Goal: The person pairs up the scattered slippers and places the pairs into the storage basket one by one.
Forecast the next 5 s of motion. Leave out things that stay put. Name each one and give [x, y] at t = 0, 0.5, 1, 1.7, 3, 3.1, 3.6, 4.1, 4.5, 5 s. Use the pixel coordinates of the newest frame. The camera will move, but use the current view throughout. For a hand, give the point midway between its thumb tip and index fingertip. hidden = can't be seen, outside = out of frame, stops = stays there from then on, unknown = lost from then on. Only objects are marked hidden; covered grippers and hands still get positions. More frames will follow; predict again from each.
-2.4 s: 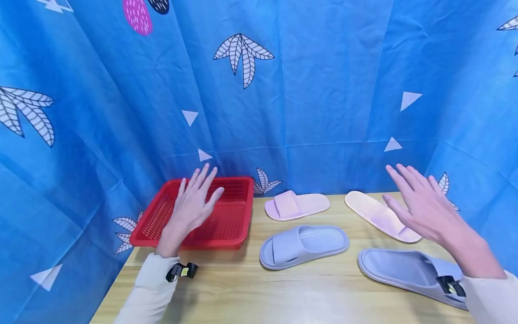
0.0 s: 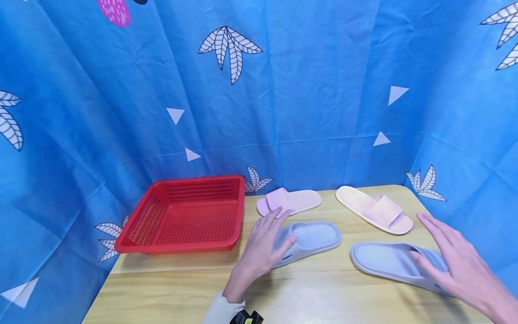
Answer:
gray slide slipper: [299, 243] [299, 243] [299, 243] [298, 240] [299, 237] [301, 235] [303, 223] [286, 207] [283, 200] [276, 185]
gray slide slipper: [408, 265] [408, 265] [408, 265] [403, 263] [406, 259] [408, 257] [410, 241] [407, 223] [408, 208] [411, 191]
left hand: [291, 225] [295, 233] [297, 239] [296, 241] [289, 237] [289, 236] [288, 226] [271, 211] [263, 205] [254, 193]
right hand: [413, 237] [411, 244] [406, 253] [406, 263] [416, 265] [416, 262] [419, 247] [420, 228] [422, 212] [427, 199]

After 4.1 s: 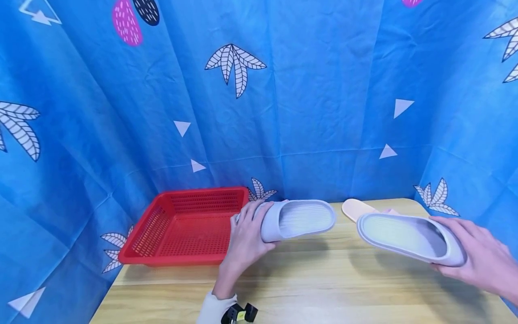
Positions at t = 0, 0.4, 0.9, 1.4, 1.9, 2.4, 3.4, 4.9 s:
gray slide slipper: [289, 221] [285, 212] [277, 197] [274, 197] [276, 197] [283, 200] [292, 205] [302, 210]
gray slide slipper: [416, 239] [417, 224] [418, 206] [422, 202] [413, 200] [402, 201] [386, 208] [364, 213]
left hand: [274, 224] [266, 217] [257, 205] [252, 206] [254, 205] [260, 207] [270, 211] [279, 216]
right hand: [431, 245] [432, 228] [437, 214] [450, 210] [440, 207] [426, 208] [405, 214] [382, 217]

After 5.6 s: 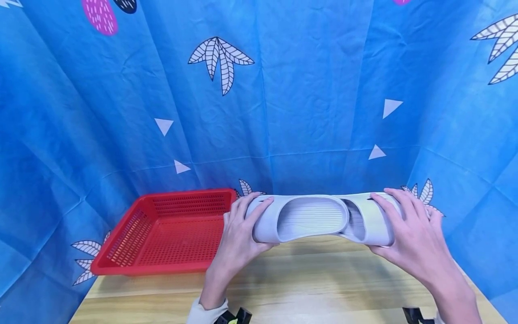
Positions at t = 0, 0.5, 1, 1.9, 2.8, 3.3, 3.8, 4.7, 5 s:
gray slide slipper: [297, 217] [302, 220] [301, 221] [299, 221] [305, 225] [308, 227] stops
gray slide slipper: [350, 218] [349, 219] [347, 221] [344, 222] [338, 226] [331, 228] [328, 228] stops
left hand: [273, 223] [277, 225] [277, 225] [276, 226] [281, 229] [287, 232] [289, 232] stops
right hand: [368, 224] [362, 225] [350, 226] [365, 226] [355, 229] [346, 230] [343, 228] [337, 228] [335, 229]

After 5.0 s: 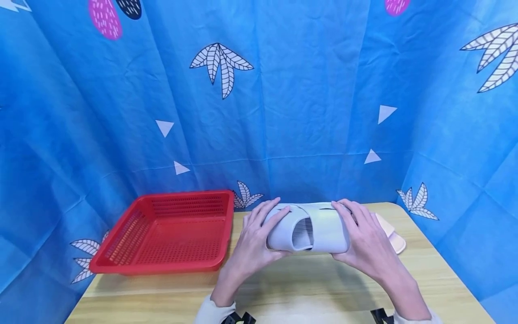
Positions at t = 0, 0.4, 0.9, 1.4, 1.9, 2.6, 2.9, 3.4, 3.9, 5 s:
gray slide slipper: [306, 227] [302, 224] [302, 220] [299, 221] [301, 220] [300, 222] [295, 217] [277, 212] [252, 206] [199, 208]
gray slide slipper: [320, 229] [322, 227] [325, 224] [323, 225] [324, 224] [322, 227] [318, 223] [299, 218] [273, 214] [218, 214]
left hand: [288, 233] [275, 231] [238, 232] [200, 244] [175, 258] [171, 266] stops
right hand: [330, 230] [334, 229] [339, 226] [337, 227] [338, 227] [335, 229] [328, 225] [308, 220] [282, 212] [226, 211]

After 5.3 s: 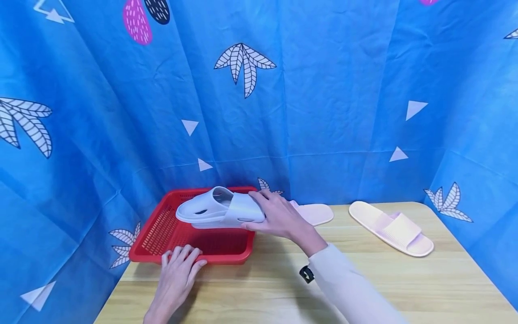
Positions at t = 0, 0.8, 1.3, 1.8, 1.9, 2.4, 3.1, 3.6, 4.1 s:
gray slide slipper: [219, 207] [193, 217] [189, 225] [186, 232] [185, 233] [189, 238] [190, 240] stops
gray slide slipper: [235, 213] [207, 219] [203, 225] [201, 231] [201, 233] [205, 239] [207, 242] stops
left hand: [201, 259] [201, 259] [201, 259] [200, 260] [201, 260] [202, 259] [201, 259] [200, 259] [201, 242]
right hand: [241, 210] [212, 216] [207, 224] [204, 230] [204, 232] [210, 241] [215, 247] [217, 240] [225, 231]

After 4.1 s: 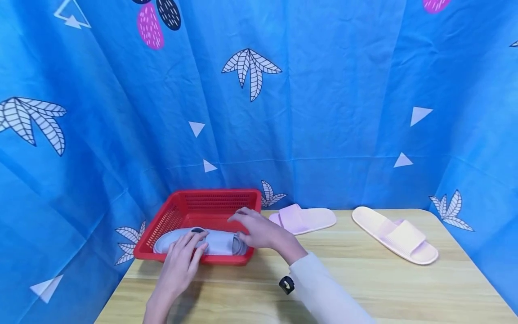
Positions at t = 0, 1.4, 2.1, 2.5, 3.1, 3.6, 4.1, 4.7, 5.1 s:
left hand: [204, 242] [243, 212] [266, 209] [277, 208] [294, 204] [302, 200] [305, 195] [306, 199] [303, 201]
right hand: [228, 232] [267, 215] [294, 215] [311, 214] [338, 211] [358, 208] [372, 208] [388, 209] [390, 211]

